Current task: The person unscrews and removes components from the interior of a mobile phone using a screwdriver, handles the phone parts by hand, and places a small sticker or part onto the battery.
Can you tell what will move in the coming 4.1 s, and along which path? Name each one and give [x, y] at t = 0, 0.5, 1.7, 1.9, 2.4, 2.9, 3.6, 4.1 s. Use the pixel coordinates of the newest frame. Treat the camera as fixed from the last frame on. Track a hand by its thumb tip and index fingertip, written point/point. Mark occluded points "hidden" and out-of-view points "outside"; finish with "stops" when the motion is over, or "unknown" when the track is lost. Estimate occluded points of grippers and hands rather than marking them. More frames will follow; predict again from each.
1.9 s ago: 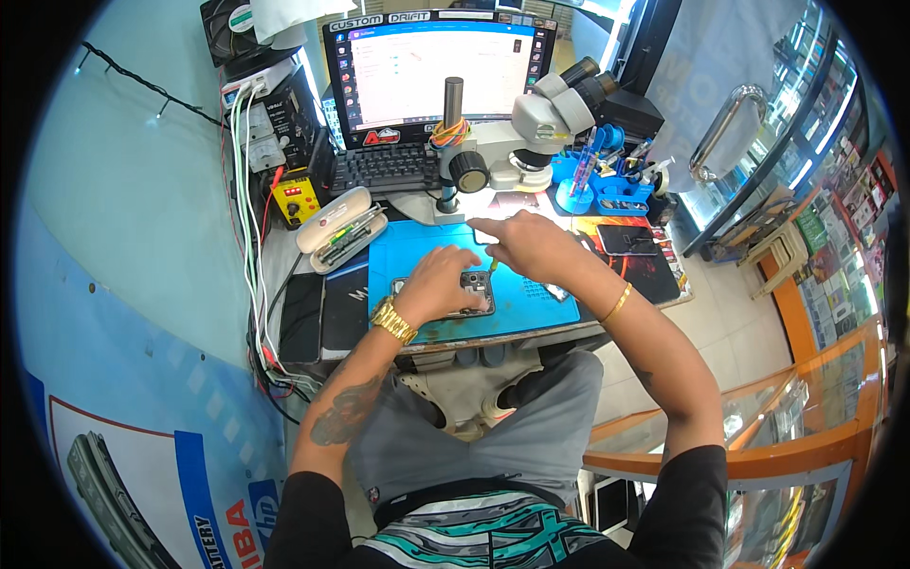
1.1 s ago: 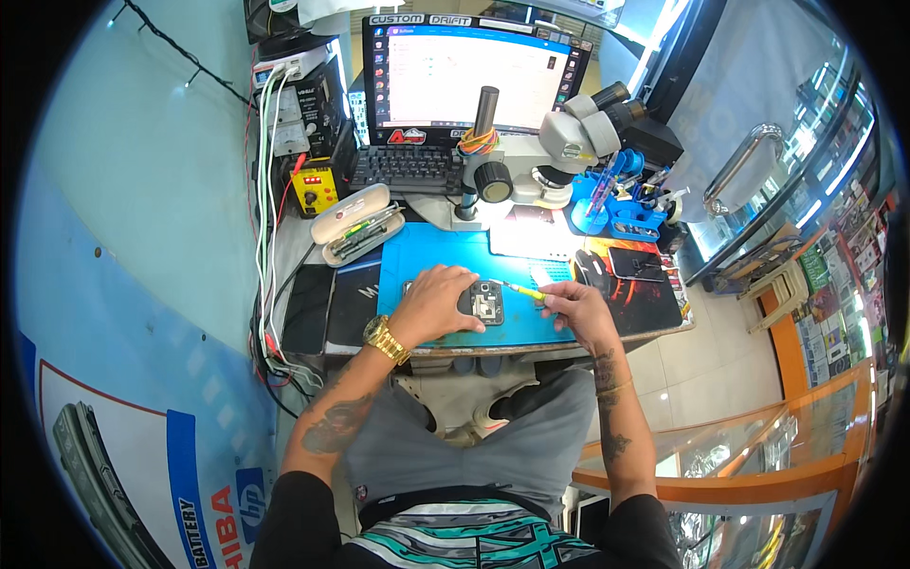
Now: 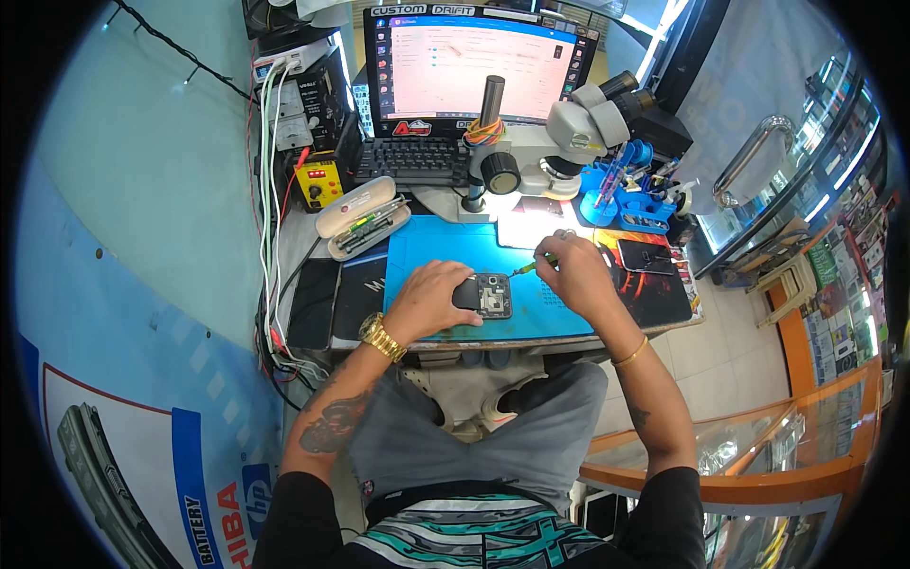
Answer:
yellow precision screwdriver: [532, 265] hidden [517, 255] [519, 258] [521, 250] [528, 251] [516, 262] [523, 245]
left hand: [478, 324]/[468, 275] [513, 270]/[514, 255] [509, 293]/[499, 253] [470, 319]/[454, 269] [471, 317]/[453, 273] [495, 298]/[489, 266] [477, 274]/[477, 263] [478, 293]/[457, 264]
right hand: [541, 261]/[544, 257] [503, 250]/[509, 235] [520, 246]/[509, 222] [521, 251]/[507, 219] [511, 252]/[506, 224] [532, 259]/[523, 238] [519, 259]/[516, 253] [534, 256]/[533, 247]

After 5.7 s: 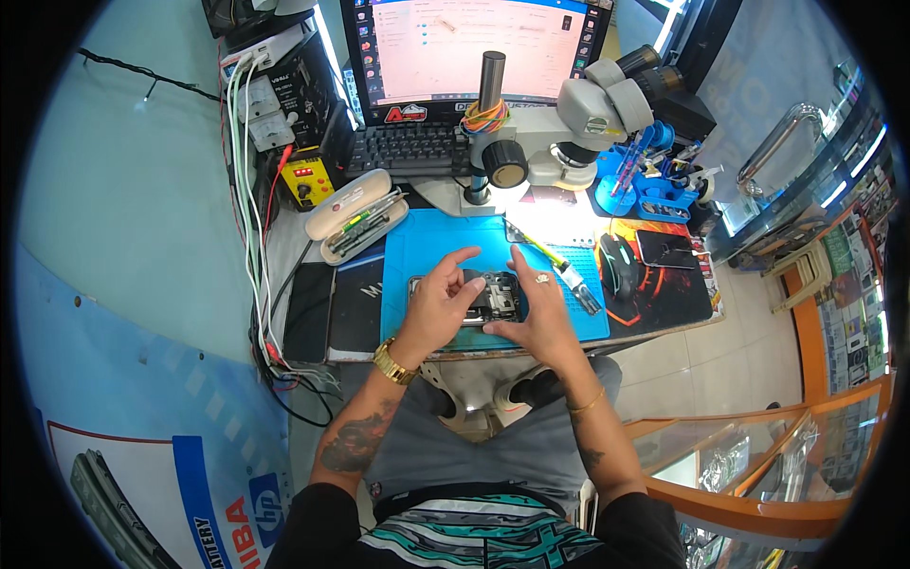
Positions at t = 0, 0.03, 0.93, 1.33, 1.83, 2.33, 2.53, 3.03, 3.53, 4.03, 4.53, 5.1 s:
opened smartphone: [472, 302] [472, 302] [463, 301] [475, 304] [465, 337] [468, 345] [470, 349] [480, 358] [484, 358] [484, 357] [471, 357] [475, 356]
black motherboard cover plate: [492, 293] [492, 294] [443, 237] stops
left hand: [481, 285]/[478, 253] [482, 283]/[480, 252] [458, 322]/[448, 266] [459, 303]/[459, 295] [457, 386]/[460, 324] [462, 384]/[465, 333] [463, 381]/[468, 335] [475, 395]/[481, 347] [450, 374]/[482, 347] [446, 372]/[485, 355] [435, 376]/[475, 360] [450, 385]/[472, 354]
right hand: [488, 332]/[516, 248] [490, 331]/[513, 246] [502, 245]/[508, 221] [499, 327]/[504, 300] [497, 348]/[496, 329] [496, 339]/[497, 330] [495, 339]/[497, 332] [497, 346]/[505, 346] [497, 359]/[497, 352] [493, 353]/[486, 341] [479, 358]/[478, 343] [488, 354]/[477, 350]

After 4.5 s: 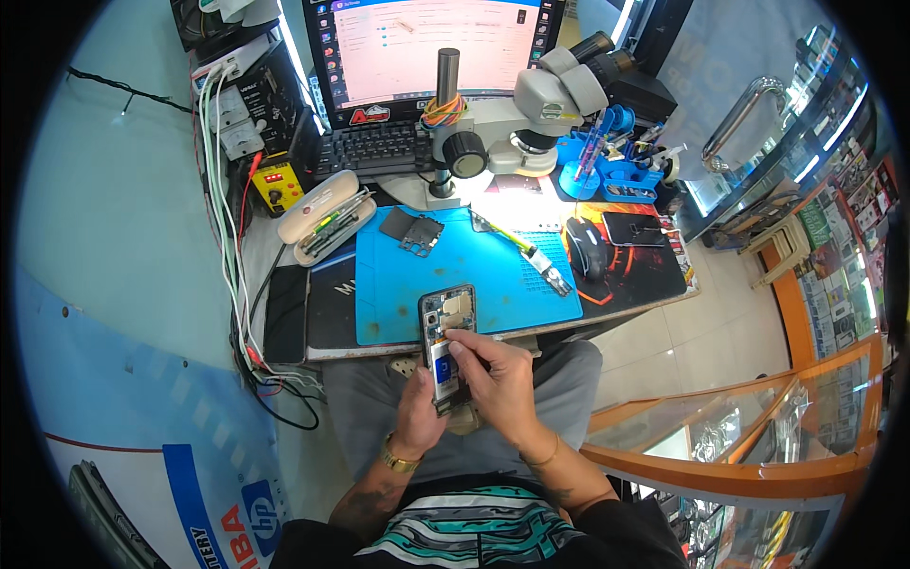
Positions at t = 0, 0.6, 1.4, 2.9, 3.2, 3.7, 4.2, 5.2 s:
opened smartphone: [448, 346] [452, 344] [465, 346] [421, 369] [421, 368] [417, 369] [418, 371] [446, 404]
green-handled pry tool: hidden hidden hidden hidden hidden hidden [333, 169] [490, 385]
left hand: [414, 368]/[452, 350] [430, 376]/[450, 345] [453, 383]/[455, 343] [393, 390]/[409, 377] [394, 388]/[408, 377] [390, 388]/[404, 377] [374, 377]/[401, 370] [425, 404]/[438, 392]
right hand: [455, 346]/[452, 331] [463, 341]/[453, 339] [468, 342]/[472, 342] [334, 218]/[334, 221] [339, 219]/[334, 226] [341, 227]/[335, 222] [336, 190]/[315, 166] [462, 395]/[458, 381]

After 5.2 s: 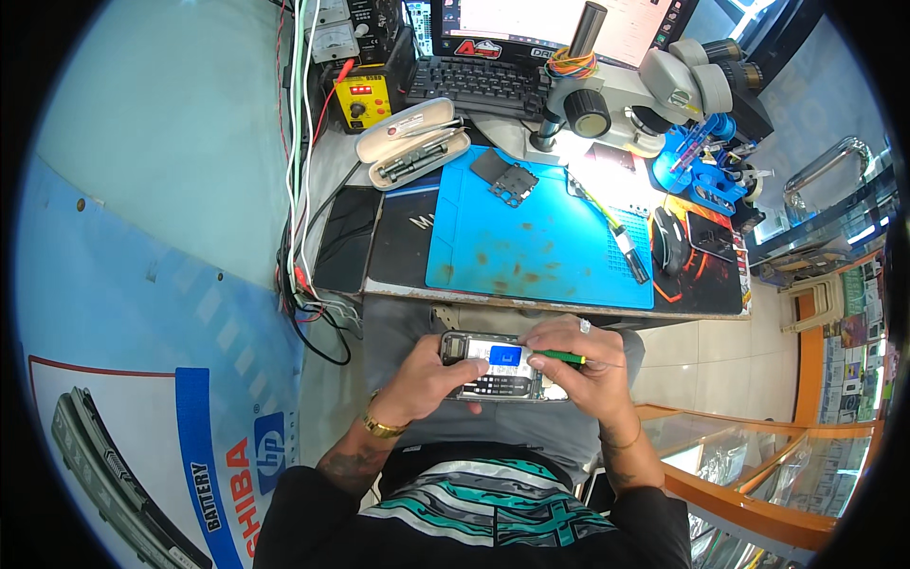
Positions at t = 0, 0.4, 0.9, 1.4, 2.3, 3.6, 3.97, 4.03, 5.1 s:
opened smartphone: [505, 367] [505, 367] [503, 378] [501, 380] [501, 387] [504, 381] [507, 362] [507, 355] [528, 253]
white phone battery with blue tab: [499, 357] [499, 357] [499, 357] [499, 357] [499, 357] [512, 380] [508, 371] [514, 370] [585, 312]
green-handled pry tool: [563, 357] [553, 357] [537, 360] [533, 357] [536, 342] [543, 351] [540, 363] [548, 364] [595, 377]
left hand: [484, 363]/[498, 353] [486, 363]/[501, 354] [489, 367]/[499, 363] [479, 361]/[495, 368] [472, 360]/[491, 373] [473, 355]/[504, 359] [469, 335]/[501, 329] [465, 330]/[496, 322] [493, 268]/[484, 256]
right hand: [530, 362]/[531, 347] [526, 362]/[528, 347] [520, 369]/[520, 356] [513, 364]/[516, 354] [513, 358]/[516, 353] [540, 361]/[531, 341] [538, 373]/[537, 350] [541, 379]/[539, 358] [595, 350]/[594, 326]

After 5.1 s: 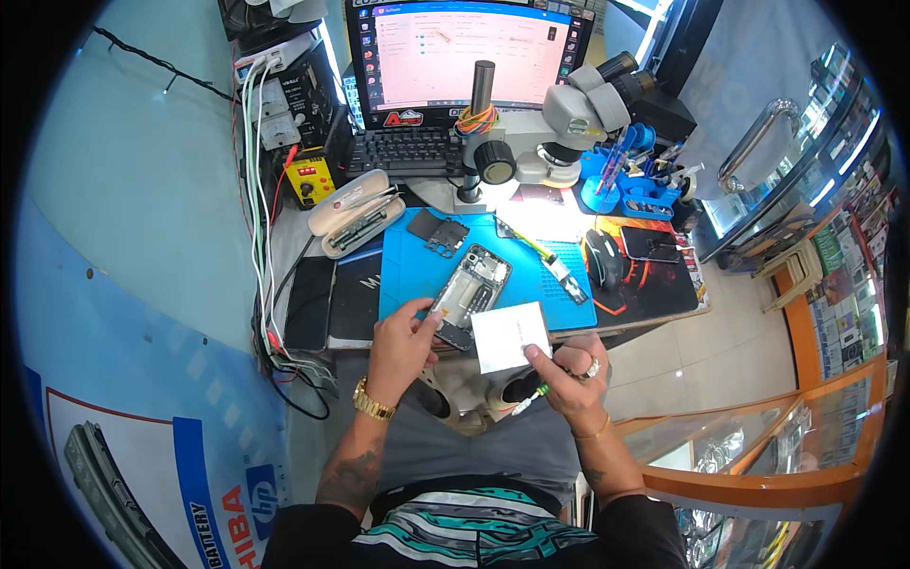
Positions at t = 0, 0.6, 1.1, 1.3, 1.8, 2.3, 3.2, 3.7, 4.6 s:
white phone battery with blue tab: [510, 337] [463, 373] [468, 387] [465, 389] [447, 393] [450, 396] [480, 405] [483, 424] [535, 462]
green-handled pry tool: [536, 394] [540, 384] [504, 385] [498, 385] [525, 337] [548, 292] stops
left hand: [438, 314]/[431, 305] [445, 380]/[448, 369] [457, 404]/[453, 380] [452, 391]/[454, 386] [433, 376]/[454, 366] [453, 386]/[476, 396] [451, 385]/[473, 382] [468, 404]/[467, 401] [393, 315]/[401, 315]
right hand: [538, 371]/[528, 349] [498, 381]/[496, 365] [472, 392]/[466, 380] [469, 394]/[461, 379] [559, 305]/[556, 278] [483, 373]/[487, 351] [476, 385]/[473, 362] [472, 421]/[472, 404] [535, 454]/[543, 422]

